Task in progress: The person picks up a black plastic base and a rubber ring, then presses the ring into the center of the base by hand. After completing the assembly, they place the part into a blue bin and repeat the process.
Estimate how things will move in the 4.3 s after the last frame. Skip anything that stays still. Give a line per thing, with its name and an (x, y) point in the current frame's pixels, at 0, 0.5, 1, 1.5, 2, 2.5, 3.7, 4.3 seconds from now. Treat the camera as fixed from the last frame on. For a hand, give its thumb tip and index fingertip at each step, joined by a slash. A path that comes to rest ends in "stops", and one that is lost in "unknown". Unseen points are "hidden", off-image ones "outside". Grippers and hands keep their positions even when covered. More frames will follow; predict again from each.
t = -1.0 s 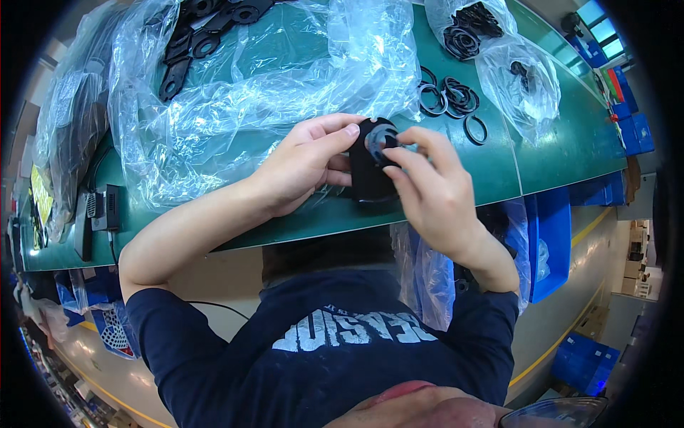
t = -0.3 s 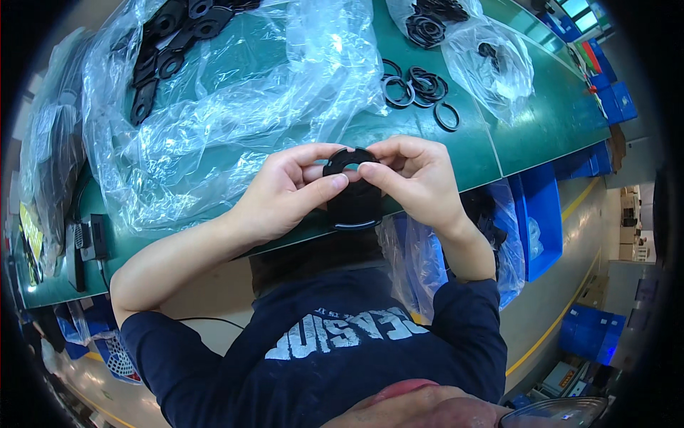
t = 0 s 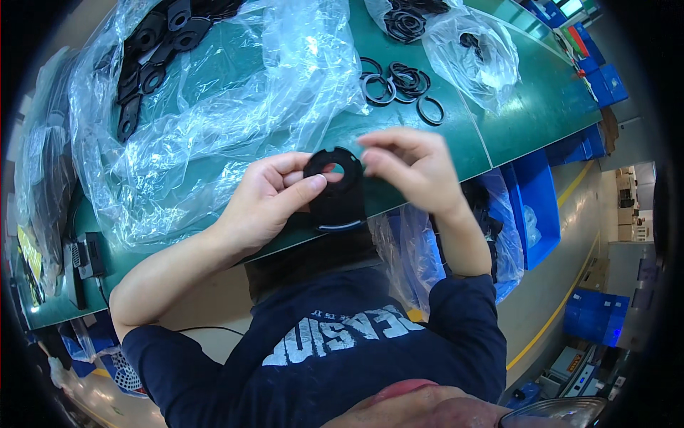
black rubber ring: (430, 110) (404, 137) (397, 144) (338, 165) (331, 170) (340, 184) (333, 172) (335, 173)
left hand: (322, 178)/(332, 164) (315, 164)/(328, 158) (312, 163)/(327, 159) (319, 167)/(340, 156) (321, 173)/(336, 164) (328, 188)/(339, 179) (326, 196)/(331, 171) (328, 194)/(332, 164)
right hand: (369, 157)/(364, 146) (407, 151)/(412, 144) (397, 155)/(405, 118) (345, 186)/(356, 134) (338, 187)/(342, 143) (339, 169)/(336, 164) (344, 189)/(354, 152) (350, 192)/(350, 143)

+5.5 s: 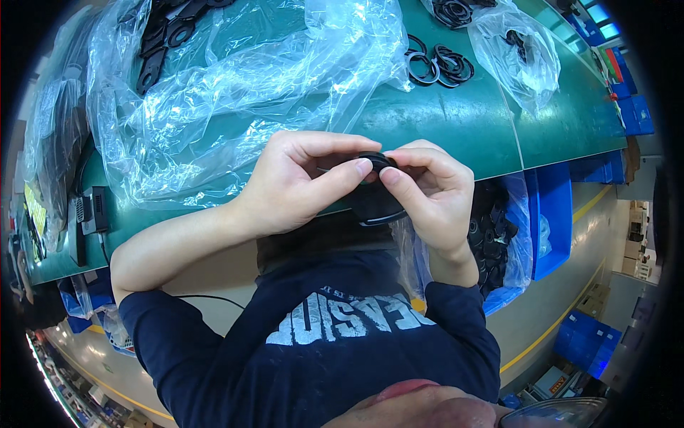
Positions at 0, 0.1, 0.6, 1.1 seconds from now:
right hand: (386, 173)/(388, 156) (387, 174)/(387, 158) (377, 172)/(375, 162) (391, 160)/(386, 151)

